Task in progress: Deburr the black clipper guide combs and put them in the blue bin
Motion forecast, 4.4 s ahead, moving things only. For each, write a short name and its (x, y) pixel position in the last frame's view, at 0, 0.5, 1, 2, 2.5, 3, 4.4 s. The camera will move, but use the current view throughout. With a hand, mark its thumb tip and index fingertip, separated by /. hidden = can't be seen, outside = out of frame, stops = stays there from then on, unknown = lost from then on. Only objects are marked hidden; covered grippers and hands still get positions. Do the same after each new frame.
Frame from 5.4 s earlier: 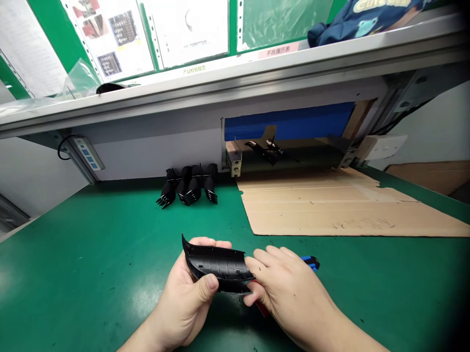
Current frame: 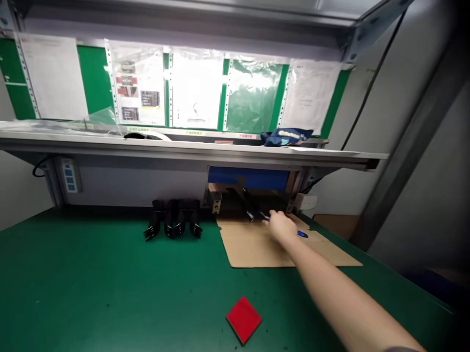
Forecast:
blue utility knife: (290, 229) (333, 282) (295, 284) (284, 284) stops
red square pad: (243, 320) (243, 320) (243, 320) (239, 287) (238, 312) (246, 287) (243, 309)
black guide comb cluster: (250, 204) (258, 230) (183, 261) hidden hidden (221, 299) (245, 343)
right hand: (266, 219)/(272, 218) (301, 269)/(297, 266) (262, 293)/(260, 283) (241, 304)/(229, 283) (244, 303)/(231, 282) (253, 291)/(237, 284) (254, 315)/(260, 313)

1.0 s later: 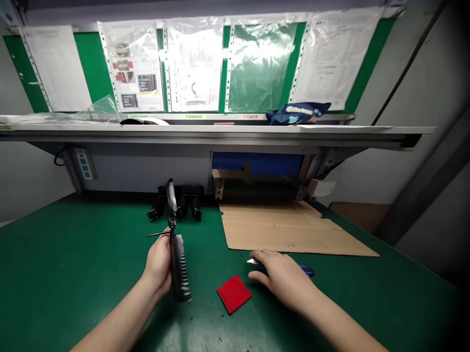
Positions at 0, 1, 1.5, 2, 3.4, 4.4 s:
blue utility knife: (288, 268) (276, 267) stops
red square pad: (234, 293) (228, 265) (223, 286) (232, 264) (222, 282) (222, 282)
black guide comb cluster: (175, 240) hidden hidden (205, 274) (222, 311) (178, 251)
right hand: (252, 273)/(252, 264) (226, 280)/(216, 261) (228, 279)/(217, 260) (236, 269)/(222, 262) (236, 290)/(243, 289) (214, 291)/(201, 264)

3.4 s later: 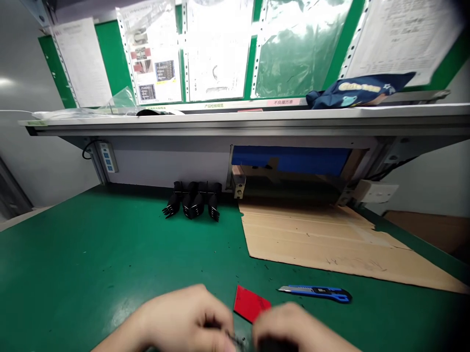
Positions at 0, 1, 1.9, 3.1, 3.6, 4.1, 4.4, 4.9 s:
blue utility knife: (317, 292) (317, 292) hidden hidden (304, 294) (250, 273) (271, 283) (279, 292)
black guide comb cluster: (246, 344) (193, 257) (211, 264) (213, 257) (206, 277) (213, 302) (217, 320) (219, 325)
left hand: (234, 331)/(215, 335) (187, 236)/(184, 255) (207, 255)/(203, 243) (209, 255)/(226, 263) (199, 246)/(210, 243) (225, 281)/(231, 312) (230, 299)/(239, 331) (229, 306)/(236, 336)
right hand: (263, 317)/(273, 317) (233, 309)/(219, 275) (215, 278)/(212, 254) unknown

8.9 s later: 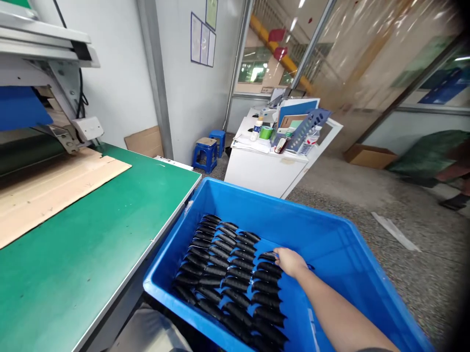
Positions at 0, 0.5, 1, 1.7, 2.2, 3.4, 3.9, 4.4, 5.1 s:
blue utility knife: (300, 264) (242, 256) (98, 236) hidden outside hidden outside outside hidden
black guide comb cluster: (269, 257) (268, 247) hidden hidden hidden hidden hidden hidden hidden
right hand: (274, 259)/(277, 257) (267, 246)/(269, 244) (71, 240)/(79, 238) unknown

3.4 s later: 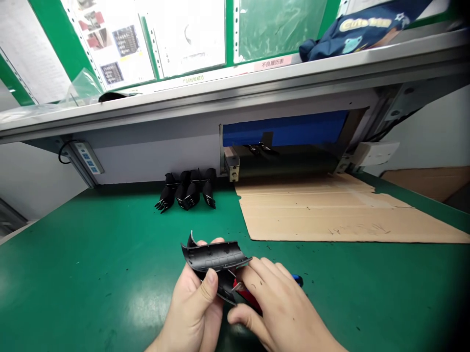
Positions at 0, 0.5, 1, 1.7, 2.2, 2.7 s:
blue utility knife: (273, 284) (285, 285) (283, 290) (277, 283) (255, 290) (268, 284)
left hand: (211, 262)/(209, 243) (215, 272)/(205, 250) (219, 279)/(206, 253) (213, 267)/(196, 238) (212, 271)/(201, 249) (206, 257)/(204, 235)
right hand: (230, 307)/(239, 285) (232, 293)/(244, 285) (232, 294)/(246, 303) (235, 292)/(244, 289) (233, 300)/(238, 296) (250, 286)/(266, 295)

